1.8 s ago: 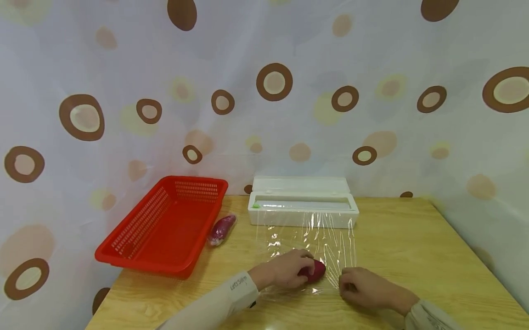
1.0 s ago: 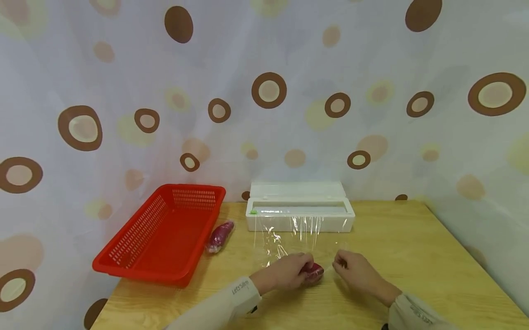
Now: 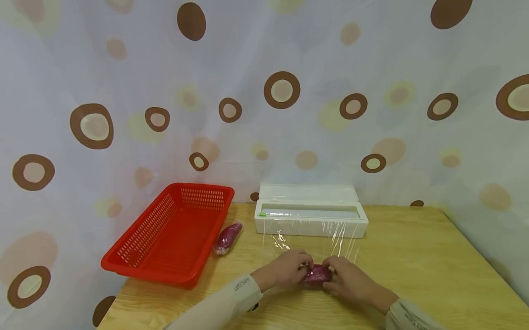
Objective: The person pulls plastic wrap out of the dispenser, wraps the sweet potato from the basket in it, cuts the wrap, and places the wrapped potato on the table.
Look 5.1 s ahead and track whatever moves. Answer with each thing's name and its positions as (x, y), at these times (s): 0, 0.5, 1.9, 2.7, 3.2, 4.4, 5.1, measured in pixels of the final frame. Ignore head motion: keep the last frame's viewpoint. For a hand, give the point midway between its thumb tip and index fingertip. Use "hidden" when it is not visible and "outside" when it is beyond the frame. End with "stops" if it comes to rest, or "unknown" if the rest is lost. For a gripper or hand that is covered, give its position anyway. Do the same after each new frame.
purple sweet potato: (317, 274) (315, 267) (310, 252) (310, 243) (308, 240) (291, 247) (291, 247)
clear plastic wrap sheet: (312, 246) (312, 243) (311, 238) (311, 234) (308, 234) (300, 237) (288, 242)
left hand: (314, 265) (313, 263) (306, 250) (304, 240) (302, 237) (276, 223) (276, 220)
right hand: (326, 271) (324, 261) (321, 248) (320, 239) (319, 236) (313, 229) (277, 210)

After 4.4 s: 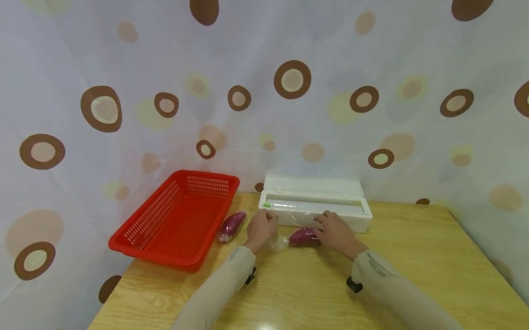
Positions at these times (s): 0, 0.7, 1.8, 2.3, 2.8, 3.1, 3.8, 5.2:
clear plastic wrap sheet: (303, 229) (291, 234) (282, 237) (281, 236) (282, 236) (281, 236) (281, 235) (308, 232)
left hand: (279, 215) (280, 212) (275, 212) (275, 213) (277, 211) (276, 211) (277, 214) (270, 202)
right hand: (316, 222) (281, 202) (271, 202) (272, 202) (275, 203) (278, 202) (272, 204) (274, 204)

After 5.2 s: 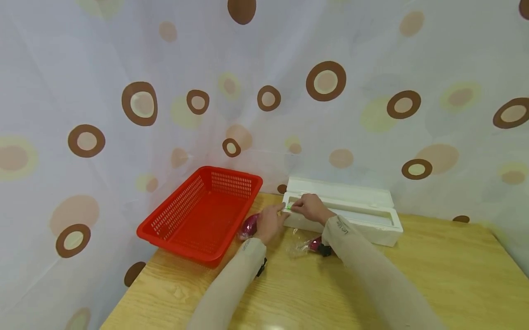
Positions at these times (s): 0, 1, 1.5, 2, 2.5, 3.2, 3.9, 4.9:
purple sweet potato: (317, 245) (317, 245) (317, 245) (317, 245) (317, 245) (317, 245) (317, 245) (343, 243)
clear plastic wrap sheet: (303, 242) (303, 242) (303, 242) (303, 242) (303, 242) (303, 242) (333, 238) (333, 240)
green slide cutter: (288, 209) (301, 209) (326, 213) (364, 220) (397, 225) stops
left hand: (292, 205) (296, 209) (297, 209) (298, 210) (298, 210) (298, 208) (316, 220) (330, 240)
right hand: (296, 207) (305, 210) (332, 215) (371, 222) (402, 227) (402, 225) (360, 236) (345, 236)

